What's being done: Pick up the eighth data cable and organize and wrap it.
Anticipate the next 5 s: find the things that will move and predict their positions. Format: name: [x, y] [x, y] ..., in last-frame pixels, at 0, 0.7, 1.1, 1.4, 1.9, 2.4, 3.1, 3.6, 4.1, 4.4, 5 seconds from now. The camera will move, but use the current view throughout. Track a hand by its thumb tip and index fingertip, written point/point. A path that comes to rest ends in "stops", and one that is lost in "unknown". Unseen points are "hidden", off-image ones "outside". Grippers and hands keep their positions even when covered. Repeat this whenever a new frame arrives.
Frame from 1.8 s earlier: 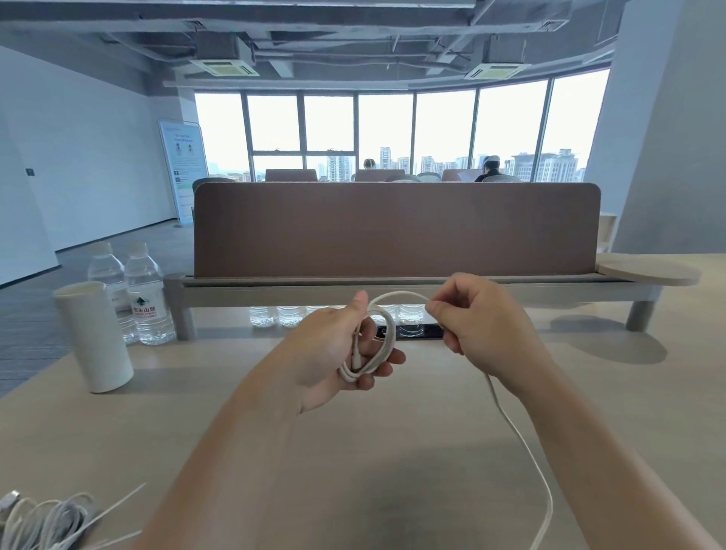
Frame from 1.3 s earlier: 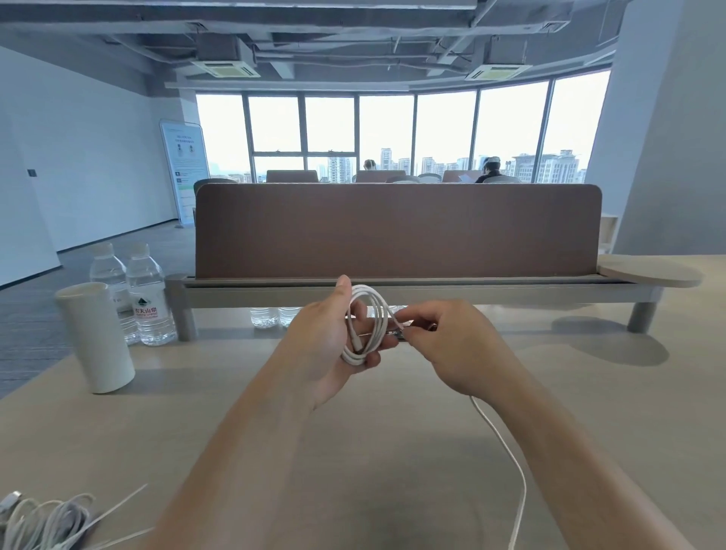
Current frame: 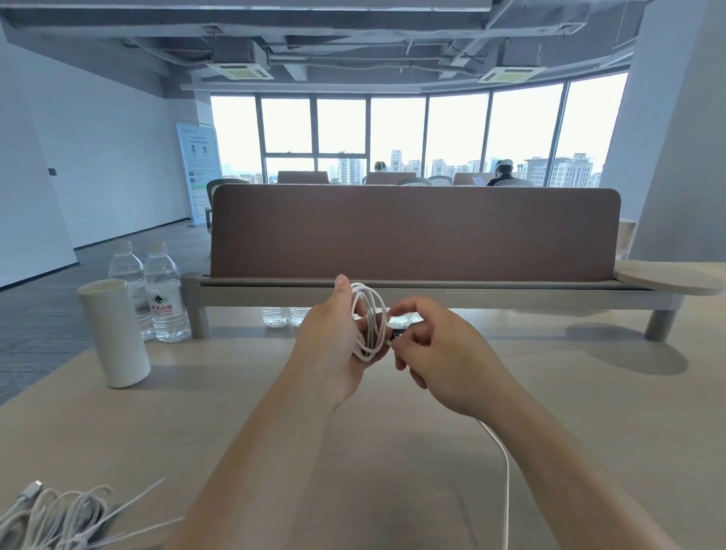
white USB data cable: [369, 322] [372, 328] [333, 315] [347, 327] [383, 345] [382, 357] [396, 365] [375, 333] [365, 328] [366, 334] [342, 331]
left hand: [346, 277]/[373, 305] [357, 281]/[383, 310] [307, 272]/[338, 297] [331, 278]/[358, 306] [380, 292]/[393, 335] [389, 301]/[409, 346] [406, 308]/[422, 355] [359, 286]/[385, 311] [343, 288]/[359, 315] [342, 293]/[364, 311] [312, 297]/[342, 312]
right hand: [399, 337]/[388, 322] [393, 345]/[362, 329] [409, 378]/[406, 375] [380, 375]/[369, 378] [380, 348]/[420, 353] [400, 335]/[408, 357] [416, 319]/[436, 329] [434, 325]/[428, 316] [418, 332]/[389, 332] [413, 339]/[398, 345] [411, 373]/[406, 377]

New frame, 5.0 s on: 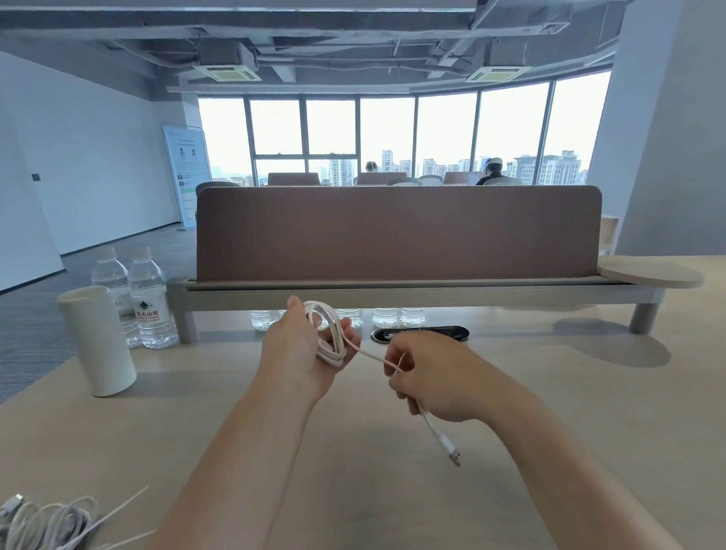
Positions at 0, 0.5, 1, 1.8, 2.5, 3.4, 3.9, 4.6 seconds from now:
white USB data cable: [327, 333] [322, 344] [367, 377] [374, 373] [393, 364] [407, 371] [592, 413] outside
left hand: [297, 299]/[327, 314] [294, 286]/[322, 308] [372, 326]/[393, 350] [369, 284]/[421, 366] [391, 308]/[408, 357] [398, 310]/[403, 363] [574, 343]/[577, 398] outside
right hand: [396, 373]/[391, 377] [371, 388]/[365, 387] [365, 351]/[385, 357] [375, 344]/[360, 328] [403, 325]/[389, 339] [410, 325]/[406, 351] [610, 323]/[580, 363] outside

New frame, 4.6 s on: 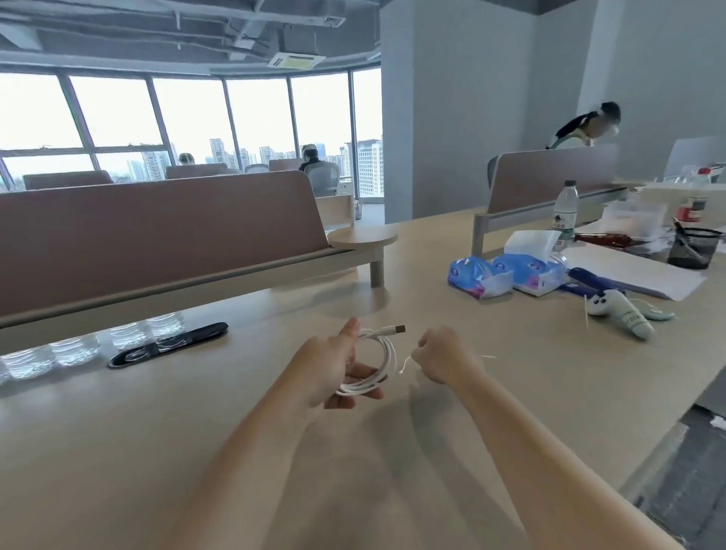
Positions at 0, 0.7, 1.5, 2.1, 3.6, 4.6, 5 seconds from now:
white USB data cable: [369, 363] [335, 354] [44, 401] outside outside outside outside
white zip tie: [445, 356] [415, 348] [273, 366] [119, 385] [62, 345] [43, 342] [38, 337]
left hand: [354, 317]/[352, 357] [317, 307]/[314, 349] [8, 349]/[23, 400] outside outside outside outside
right hand: [420, 353]/[419, 356] [392, 377]/[389, 371] [119, 411]/[106, 416] outside outside outside outside

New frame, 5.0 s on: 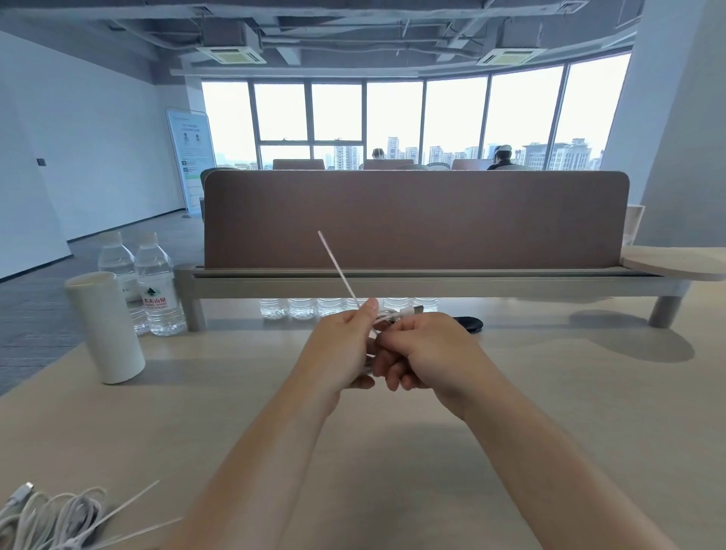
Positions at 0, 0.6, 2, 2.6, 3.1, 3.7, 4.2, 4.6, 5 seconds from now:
white USB data cable: [380, 329] [379, 338] [364, 346] [357, 338] [357, 324] [371, 328] [366, 325] [388, 350] [406, 369]
white zip tie: [351, 290] [361, 287] [366, 333] [362, 327] [355, 332] [371, 334] [367, 334] [383, 353] [396, 371]
left hand: [374, 295]/[392, 323] [375, 296]/[391, 331] [360, 298]/[382, 332] [351, 312]/[370, 328] [340, 302]/[361, 317] [354, 305]/[381, 326] [349, 306]/[370, 325] [378, 326]/[384, 341] [390, 346]/[394, 371]
right hand: [387, 345]/[380, 357] [380, 344]/[378, 362] [385, 326]/[391, 338] [371, 337]/[377, 352] [358, 351]/[376, 367] [377, 366]/[388, 377] [377, 378]/[390, 384] [395, 386]/[392, 385] [427, 387]/[425, 388]

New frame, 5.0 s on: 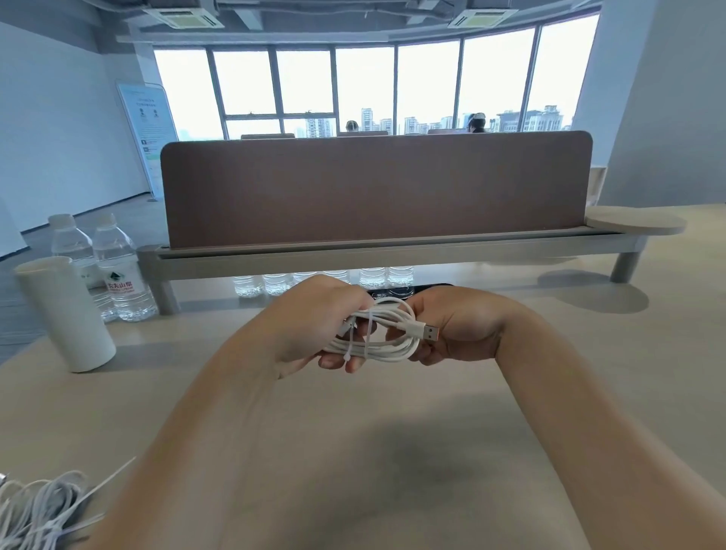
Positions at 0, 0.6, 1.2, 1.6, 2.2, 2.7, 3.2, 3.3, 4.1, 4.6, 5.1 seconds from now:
white USB data cable: [378, 331] [386, 345] [375, 335] [377, 326] [375, 328] [345, 283] [348, 296] [348, 298] [348, 312] [358, 296] [356, 307]
white zip tie: [369, 335] [379, 340] [369, 328] [374, 322] [373, 322] [314, 264] [323, 264] [326, 266] [339, 278] [342, 271] [342, 272]
left hand: [361, 311]/[366, 334] [371, 316]/[378, 351] [364, 317]/[370, 351] [367, 303]/[379, 324] [366, 304]/[382, 322] [321, 283]/[338, 292] [326, 288]/[343, 304] [328, 292]/[343, 308] [344, 293]/[362, 303] [345, 278]/[368, 293] [356, 279]/[373, 292]
right hand: [400, 349]/[397, 348] [403, 340]/[397, 339] [368, 293]/[375, 302] [369, 283]/[373, 292] [365, 281]/[367, 294] [330, 304]/[352, 314] [361, 309]/[356, 307] [367, 310]/[357, 310] [374, 288]/[368, 297] [372, 265]/[359, 275] [376, 267]/[363, 275]

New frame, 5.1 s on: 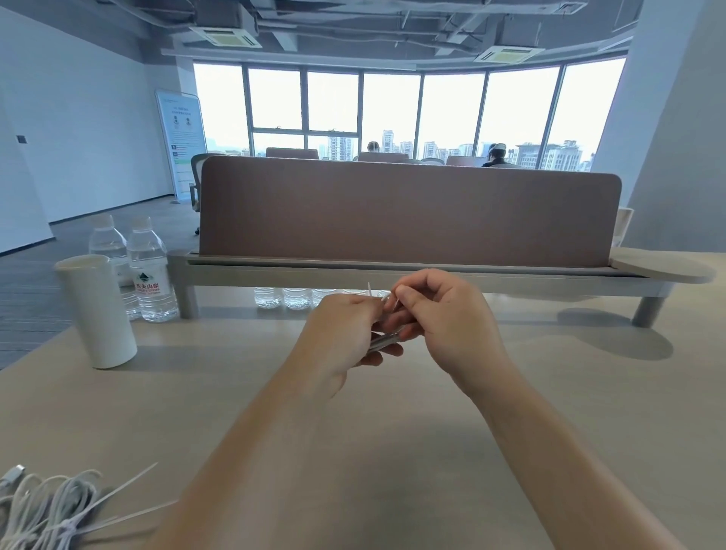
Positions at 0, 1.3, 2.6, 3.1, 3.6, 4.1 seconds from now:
white USB data cable: [383, 331] [386, 337] [387, 334] [372, 321] stops
white zip tie: [372, 295] [376, 298] [393, 306] [381, 298] stops
left hand: [386, 304]/[401, 318] [383, 317]/[397, 333] [392, 304]/[400, 305] [374, 287]/[375, 294] [379, 288]/[380, 299] [383, 291]/[386, 301]

